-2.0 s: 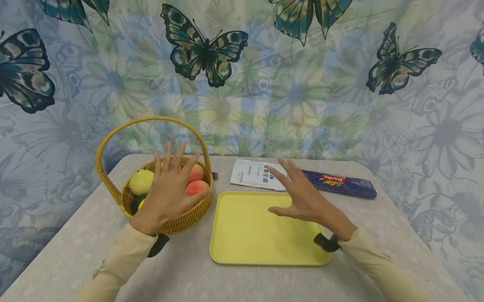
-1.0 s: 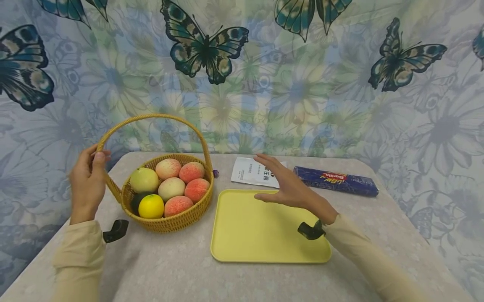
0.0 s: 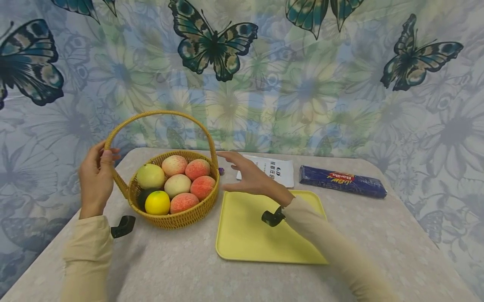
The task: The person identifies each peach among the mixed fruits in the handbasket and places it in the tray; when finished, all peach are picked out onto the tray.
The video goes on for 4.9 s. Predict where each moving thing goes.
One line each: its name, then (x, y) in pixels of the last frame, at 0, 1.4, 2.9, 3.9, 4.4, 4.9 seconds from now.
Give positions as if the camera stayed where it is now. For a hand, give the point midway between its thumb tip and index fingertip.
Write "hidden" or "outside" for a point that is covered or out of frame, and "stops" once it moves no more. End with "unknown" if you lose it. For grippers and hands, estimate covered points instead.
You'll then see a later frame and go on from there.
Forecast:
red peach: (203, 187) (202, 189) (201, 187) (200, 179) (202, 177) (208, 173)
right hand: (212, 170) (193, 183) (193, 183) (194, 174) (194, 174) (201, 168)

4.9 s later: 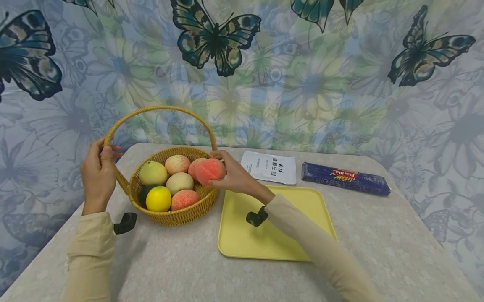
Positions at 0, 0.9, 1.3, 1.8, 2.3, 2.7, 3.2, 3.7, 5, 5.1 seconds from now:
red peach: (209, 172) (233, 181) (239, 179) (243, 180) (248, 185) (246, 191) (245, 196) (247, 202) stops
right hand: (203, 167) (221, 173) (228, 172) (235, 176) (238, 178) (235, 187) (236, 190) (237, 194) (235, 190) (233, 188)

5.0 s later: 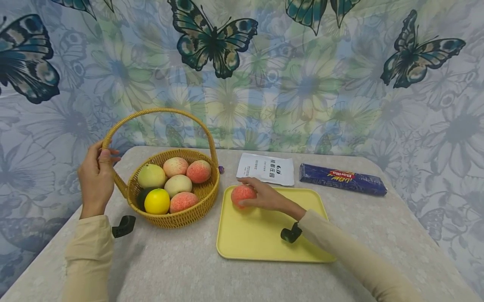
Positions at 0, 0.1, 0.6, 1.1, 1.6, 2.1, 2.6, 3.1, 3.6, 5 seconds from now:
red peach: (184, 203) (184, 203) (184, 203) (184, 203) (184, 203) (184, 203) (182, 203) (183, 203) (185, 204) (189, 190)
right hand: (233, 190) (231, 188) (214, 182) (195, 180) (184, 188) (178, 194) (177, 199) (175, 200) (176, 201) (180, 182)

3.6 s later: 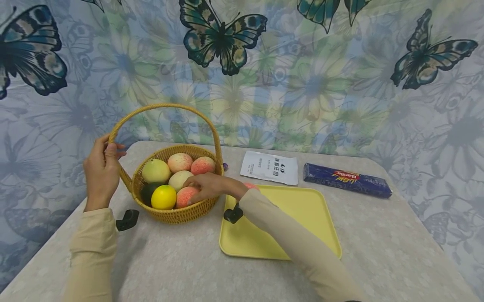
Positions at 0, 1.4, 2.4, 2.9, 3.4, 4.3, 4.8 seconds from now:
red peach: (188, 198) (193, 184) (196, 182) (207, 173) (214, 175) (234, 177) (246, 179)
right hand: (180, 195) (185, 177) (190, 173) (200, 165) (208, 167) (228, 170) (241, 173)

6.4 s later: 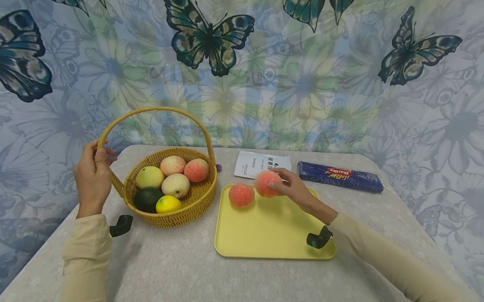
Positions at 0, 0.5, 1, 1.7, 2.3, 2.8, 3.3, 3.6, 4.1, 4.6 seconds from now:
red peach: (268, 184) (272, 190) (273, 194) (273, 195) (272, 196) (275, 191) stops
right hand: (263, 177) (265, 186) (266, 189) (265, 191) (266, 189) (264, 184) (242, 170) (224, 164) (202, 164) (186, 168)

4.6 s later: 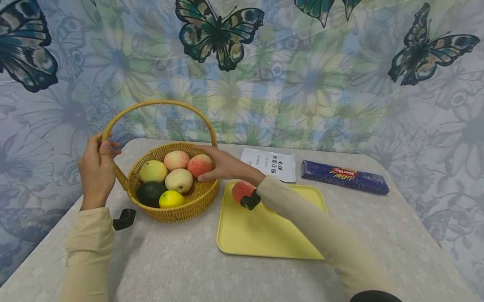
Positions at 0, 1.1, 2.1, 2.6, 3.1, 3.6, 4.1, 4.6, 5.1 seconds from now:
right hand: (190, 162) (186, 162) (192, 170) (193, 171) (193, 173) (193, 168) (195, 167) (199, 166) (201, 163)

